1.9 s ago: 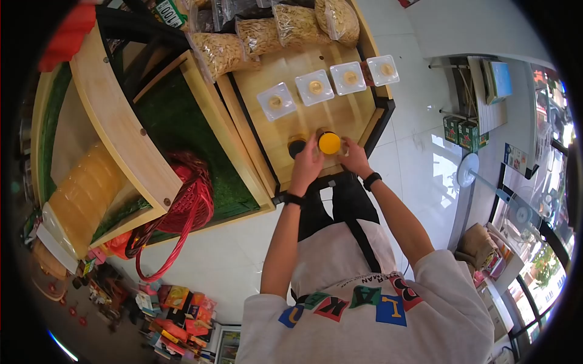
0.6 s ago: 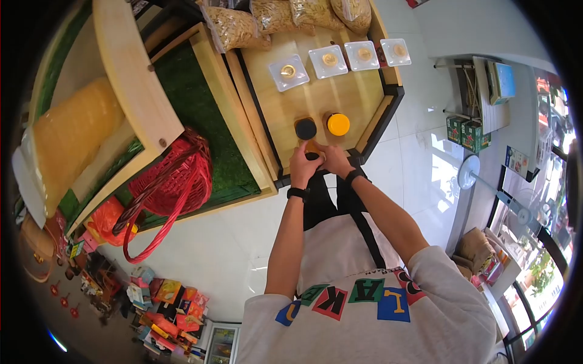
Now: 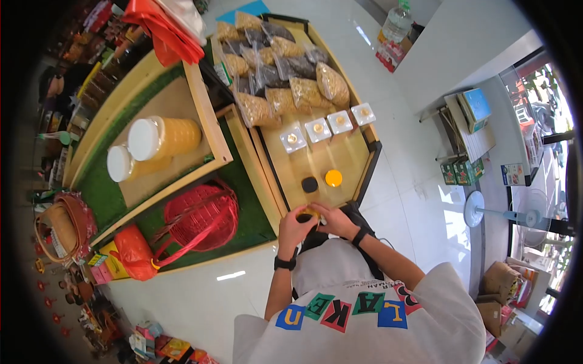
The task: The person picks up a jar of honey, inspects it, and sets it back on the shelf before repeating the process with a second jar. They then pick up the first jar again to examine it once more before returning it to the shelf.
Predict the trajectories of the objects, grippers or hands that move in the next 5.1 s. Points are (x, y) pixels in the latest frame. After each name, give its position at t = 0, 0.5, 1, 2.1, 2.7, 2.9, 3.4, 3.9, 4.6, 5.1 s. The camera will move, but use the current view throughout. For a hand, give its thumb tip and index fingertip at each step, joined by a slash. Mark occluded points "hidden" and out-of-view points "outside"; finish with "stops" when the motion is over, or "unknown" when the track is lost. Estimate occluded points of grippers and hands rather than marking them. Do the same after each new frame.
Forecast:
square honey jar with black lid: (307, 217) (324, 246) (398, 271) (293, 347) outside (245, 363) (208, 344) (191, 323) (164, 299) (156, 272)
left hand: (315, 218)/(305, 208) (330, 243)/(319, 231) (403, 289)/(390, 259) outside/(275, 346) outside/(239, 363) outside/(239, 359) (216, 351)/(206, 340) (195, 331)/(190, 320) (164, 304)/(166, 297) (153, 274)/(164, 278)
right hand: (319, 229)/(311, 206) (335, 258)/(329, 226) (392, 282)/(390, 265) (306, 342)/(300, 332) outside/(251, 360) outside/(248, 358) (212, 347)/(212, 338) (192, 325)/(196, 319) (160, 299)/(167, 295) (153, 269)/(163, 268)

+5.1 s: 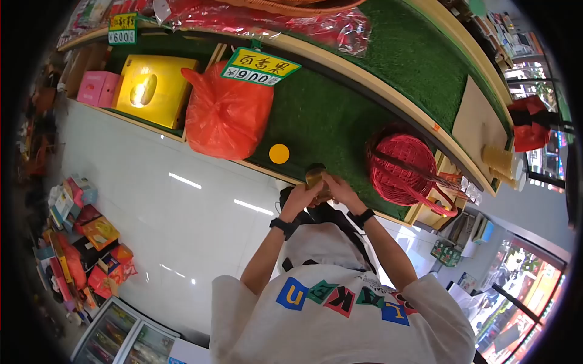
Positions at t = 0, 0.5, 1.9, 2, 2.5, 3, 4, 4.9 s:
square honey jar with black lid: (316, 178) (306, 166) (302, 162) stops
left hand: (320, 182)/(318, 193) (298, 155)/(310, 163) (276, 191)/(278, 190) (271, 193)/(273, 191) (301, 218)/(302, 214) (348, 251)/(351, 246) (360, 263)/(359, 257) (412, 261)/(416, 257)
right hand: (326, 175)/(324, 180) (309, 153)/(308, 160) (328, 217)/(327, 217) (329, 217)/(326, 216) (339, 225)/(335, 223) (343, 267)/(340, 265) (346, 283)/(343, 280) (388, 273)/(384, 270)

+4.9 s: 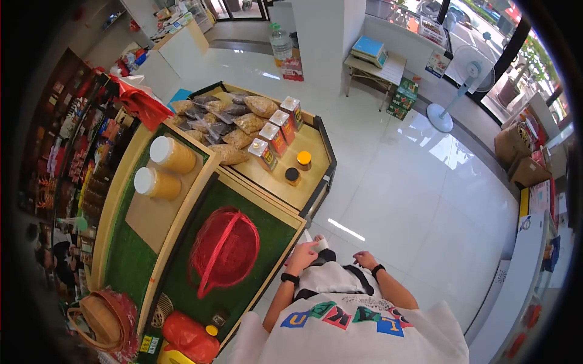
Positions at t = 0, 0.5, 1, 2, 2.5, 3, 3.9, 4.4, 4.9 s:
dark honey jar with yellow lid: (303, 161) (303, 161) (303, 161) (303, 161) (304, 160) (313, 142) (312, 144) (313, 187) (316, 235)
left hand: (315, 256)/(317, 244) (310, 238)/(309, 231) (305, 217)/(302, 214) (317, 158)/(310, 161) (314, 162)/(298, 164) (319, 153)/(301, 142) (319, 150)/(304, 149) (312, 196)/(301, 190) (321, 245)/(296, 235)
right hand: (355, 256)/(353, 256) (347, 225)/(354, 224) (345, 199)/(343, 194) (319, 163)/(318, 165) (308, 163)/(299, 152) (313, 150)/(313, 146) (310, 134)/(312, 149) (307, 172)/(313, 189) (305, 218)/(328, 238)

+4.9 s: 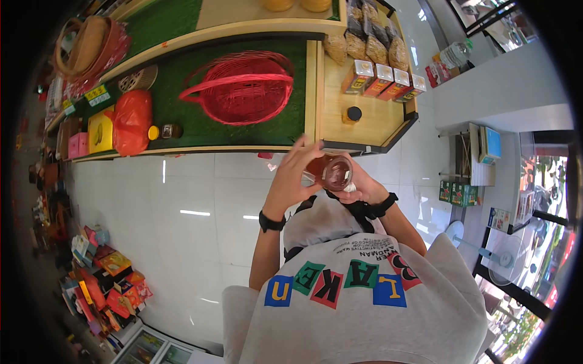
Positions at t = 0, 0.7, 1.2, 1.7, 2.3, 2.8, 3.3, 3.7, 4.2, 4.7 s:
dark honey jar with yellow lid: (330, 171) (235, 223) (193, 253) (180, 240) (124, 203) (130, 177) (124, 155) (110, 125) (123, 109) (150, 106)
crumpled white tissue: (350, 187) (282, 213) (209, 238) (161, 209) (127, 184) (133, 162) (126, 141) (119, 125) hidden hidden
left hand: (323, 182)/(324, 150) (240, 246)/(229, 194) (188, 275)/(199, 224) (185, 253)/(166, 212) (117, 216)/(128, 179) (128, 184)/(134, 164) (128, 163)/(133, 146) (112, 134)/(105, 116) (121, 117)/(121, 103) (144, 113)/(143, 100)
right hand: (341, 149)/(334, 185) (230, 243)/(256, 245) (197, 247)/(208, 243) (172, 246)/(164, 226) (124, 211)/(119, 186) (127, 185)/(123, 156) (117, 162)/(120, 138) (116, 138)/(115, 124) (125, 117)/(127, 109) (156, 114)/(162, 110)

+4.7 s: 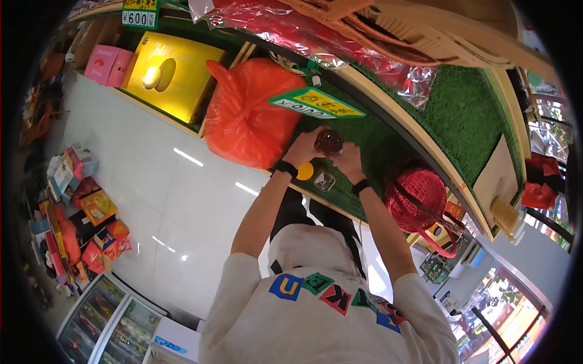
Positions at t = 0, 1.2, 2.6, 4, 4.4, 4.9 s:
dark honey jar with yellow lid: (304, 171) (304, 171) (299, 171) (361, 273) (384, 318) (398, 319)
crumpled white tissue: hidden hidden hidden (365, 274) (378, 322) (391, 324)
left hand: (324, 156)/(329, 131) (311, 156)/(304, 140) (304, 170)/(303, 159) (375, 276)/(372, 269) (381, 330)/(393, 315) (391, 327)/(406, 316)
right hand: (327, 157)/(335, 154) (329, 162)/(332, 157) (293, 181)/(303, 169) (352, 277)/(376, 259) (373, 323)/(384, 310) (390, 324)/(400, 314)

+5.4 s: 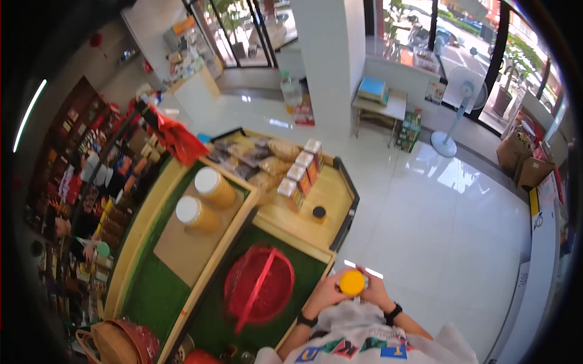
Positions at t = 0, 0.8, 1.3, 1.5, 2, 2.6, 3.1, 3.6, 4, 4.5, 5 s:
dark honey jar with yellow lid: (352, 283) (320, 259) (331, 217) (337, 203) (337, 192) (337, 192) (337, 199) stops
left hand: (355, 292)/(352, 269) (324, 259)/(310, 244) (335, 214)/(322, 207) (339, 200)/(327, 191) (339, 189)/(328, 182) (333, 189)/(328, 193) (329, 194)/(333, 197) (329, 197)/(332, 199) (331, 200)/(331, 202) (322, 215)/(311, 221) (325, 210)/(310, 209)
right hand: (353, 291)/(356, 265) (324, 266)/(313, 248) (332, 219)/(324, 208) (339, 206)/(330, 194) (340, 198)/(333, 188) (333, 185)/(345, 189) (334, 189)/(340, 197) (332, 188)/(341, 194) (336, 193)/(342, 198) (332, 216)/(329, 212) (324, 214)/(323, 207)

